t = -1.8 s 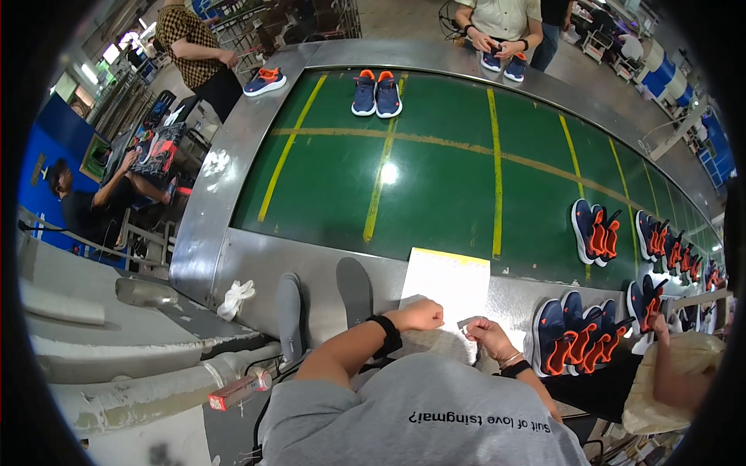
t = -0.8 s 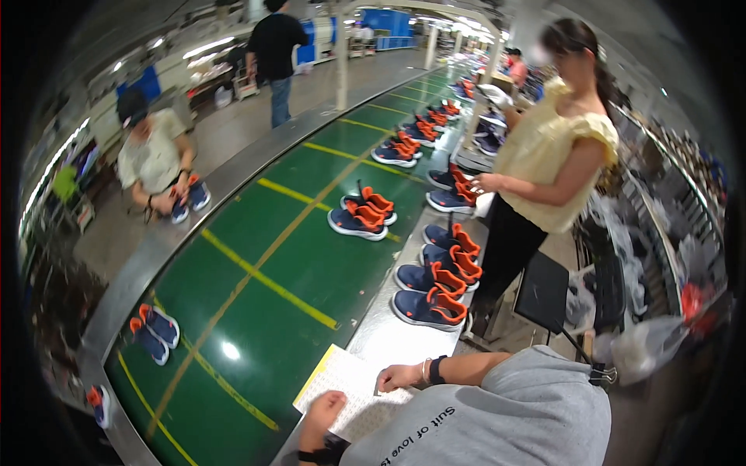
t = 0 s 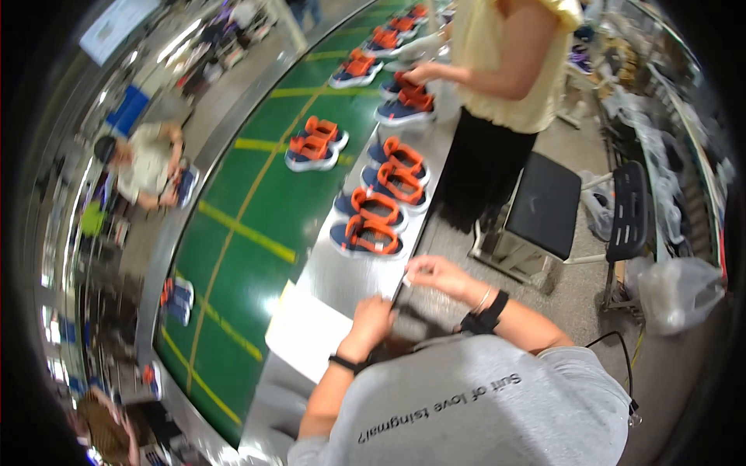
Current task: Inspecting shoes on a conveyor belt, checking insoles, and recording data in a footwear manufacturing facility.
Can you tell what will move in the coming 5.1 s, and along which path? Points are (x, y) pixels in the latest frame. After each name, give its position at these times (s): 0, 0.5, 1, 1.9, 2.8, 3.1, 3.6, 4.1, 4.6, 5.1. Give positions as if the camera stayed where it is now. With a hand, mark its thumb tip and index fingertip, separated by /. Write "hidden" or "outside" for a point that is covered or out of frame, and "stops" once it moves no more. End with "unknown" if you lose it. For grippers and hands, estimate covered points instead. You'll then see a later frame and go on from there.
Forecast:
pair of purple and black sneakers: hidden hidden hidden hidden (572, 68) (572, 68) (572, 68) (574, 72) (561, 42) (558, 40)
left hand: (395, 314)/(388, 310) (464, 315)/(459, 317) (489, 319)/(490, 317) (637, 301)/(640, 294) (624, 127)/(620, 122) (596, 105)/(591, 103) (565, 67)/(562, 66) (563, 65)/(560, 64) (553, 46)/(553, 51) (563, 49)/(550, 51)
right hand: (409, 279)/(410, 281) (454, 318)/(455, 314) (490, 309)/(492, 309) (654, 280)/(650, 277) (623, 166)/(622, 170) (605, 123)/(605, 125) (570, 67)/(571, 65) (570, 72)/(570, 73) (572, 47)/(571, 47) (571, 45)/(568, 45)

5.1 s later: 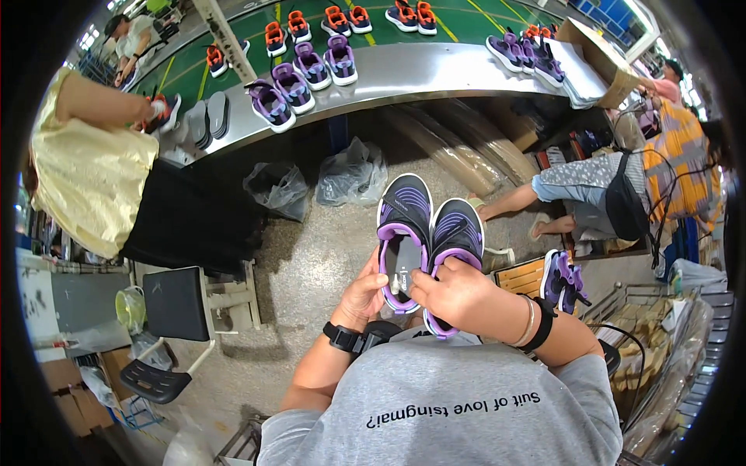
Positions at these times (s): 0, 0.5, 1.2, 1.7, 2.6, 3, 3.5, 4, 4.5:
pair of purple and black sneakers: (429, 250) (439, 246) (533, 308) stops
pair of purple and black sneakers: (563, 280) (563, 280) (563, 280) (555, 281) (485, 235) (450, 222) (419, 211) (422, 236) (573, 269)
left hand: (385, 278)/(399, 242) (389, 273)/(402, 233) (447, 279)/(440, 279) (431, 289)/(423, 292) (458, 274)/(456, 236) (405, 271)/(412, 219) (369, 262)/(383, 211) (371, 224)/(389, 219) (389, 275)/(388, 276)
right hand: (435, 302)/(424, 289) (435, 300)/(427, 286) (524, 304)/(526, 302) (554, 271)/(559, 274) (496, 285)/(493, 277) (463, 279)/(458, 267) (431, 272)/(424, 258) (437, 249)/(436, 246) (581, 275)/(579, 274)

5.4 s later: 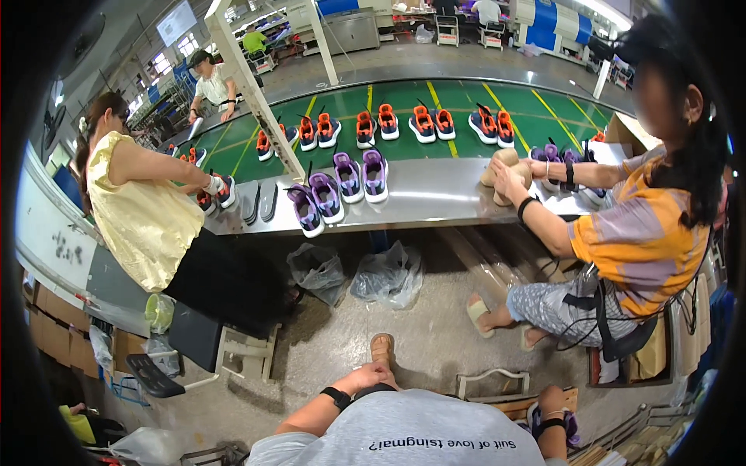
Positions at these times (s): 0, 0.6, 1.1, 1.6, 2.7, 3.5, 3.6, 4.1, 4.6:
single purple and black sneaker: (304, 210) (304, 210) (304, 210) (300, 208) (295, 205) (260, 217) (256, 222) (275, 215) (305, 204)
left hand: (389, 376)/(386, 375) (340, 322)/(338, 321) (305, 267)/(304, 270) (308, 240)/(305, 239) (304, 237)/(302, 234) (286, 255)/(281, 254) (284, 259)/(278, 260) (289, 251)/(284, 250) (308, 233)/(305, 234)
right hand: (541, 392)/(545, 396) (411, 313)/(415, 310) (370, 244)/(369, 238) (366, 196)/(358, 177) (358, 200)/(349, 183) (295, 236)/(281, 219) (293, 241)/(278, 224) (315, 232)/(301, 213) (360, 207)/(353, 195)

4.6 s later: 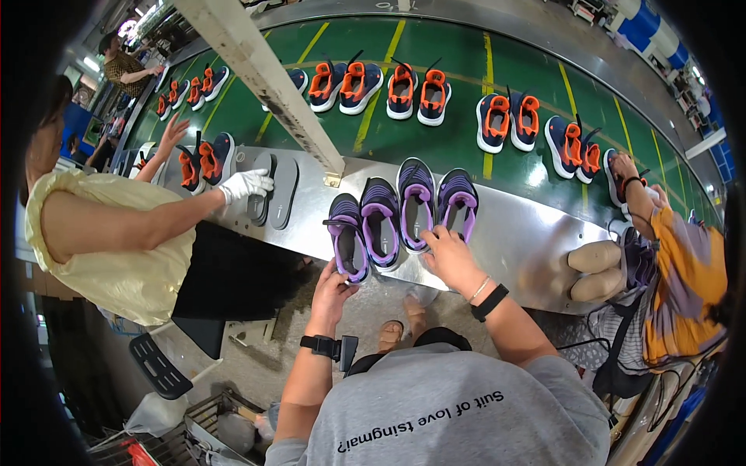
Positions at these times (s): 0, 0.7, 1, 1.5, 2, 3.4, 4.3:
left hand: (345, 274)/(340, 258) (329, 345)/(331, 344) (315, 407)/(319, 406) (281, 424)/(287, 421) (219, 420)/(222, 417) (125, 280)/(125, 273) (128, 194)/(129, 190)
right hand: (428, 257)/(425, 235) (386, 341)/(379, 328) (321, 379)/(314, 369) (201, 403)/(194, 401) (163, 390)/(162, 389) (118, 289)/(118, 286) (112, 190)/(113, 188)

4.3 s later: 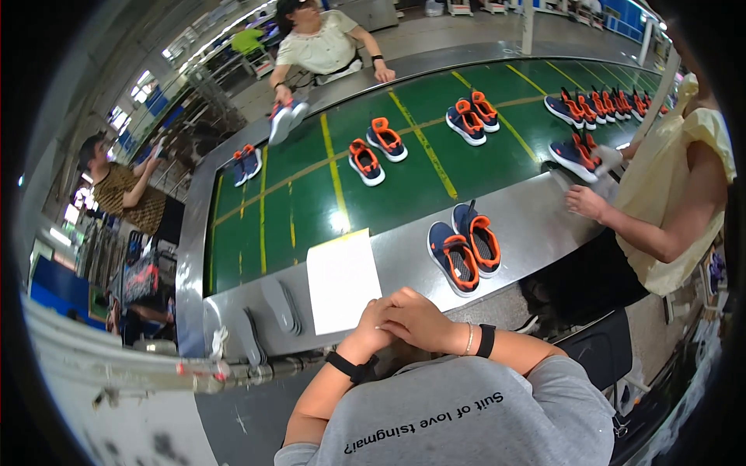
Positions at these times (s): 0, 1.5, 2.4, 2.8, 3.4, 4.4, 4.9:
white label sheet with yellow edge: (344, 281) (344, 281) (344, 281) (344, 281) (344, 281) (344, 281) (313, 294)
navy and orange sneaker: (464, 122) (393, 179) (341, 187) (333, 197) (429, 132) (451, 130) (451, 130)
navy and orange sneaker: (387, 140) (387, 140) (387, 140) (387, 140) (387, 140) (388, 142) (380, 159)
left hand: (405, 323)/(408, 312) (379, 184)/(394, 192) (323, 188)/(345, 170) (313, 196)/(336, 182) (346, 207)/(364, 208) (289, 262)/(289, 259) (321, 272)/(315, 253)
right hand: (388, 327)/(385, 320) (417, 203)/(420, 203) (371, 199)/(372, 189) (358, 215)/(366, 210) (423, 157)/(429, 164) (398, 160)/(394, 160) (334, 263)/(345, 242)

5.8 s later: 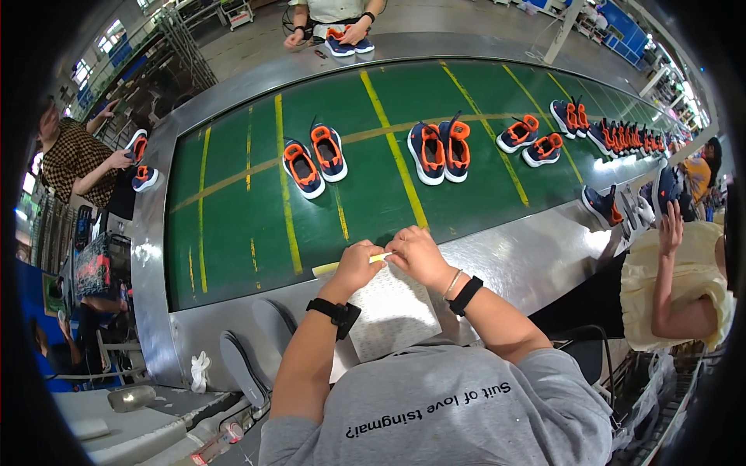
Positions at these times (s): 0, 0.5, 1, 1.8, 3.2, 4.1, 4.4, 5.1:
white label sheet with yellow edge: (388, 305) (394, 307) (399, 288) (381, 282) (350, 306) (337, 313) (332, 308) (326, 302)
left hand: (385, 266)/(385, 253) (395, 268)/(395, 254) (397, 271)/(395, 261) (391, 273)/(392, 262) (326, 276)/(323, 263) (330, 278)/(327, 277) (322, 275)/(319, 276) (315, 268)/(321, 268)
right hand: (390, 260)/(390, 251) (401, 261)/(399, 257) (409, 262)/(401, 254) (401, 263)/(398, 257) (401, 269)/(402, 258) (348, 278)/(350, 274) (362, 277)/(363, 273) (330, 270)/(325, 265)

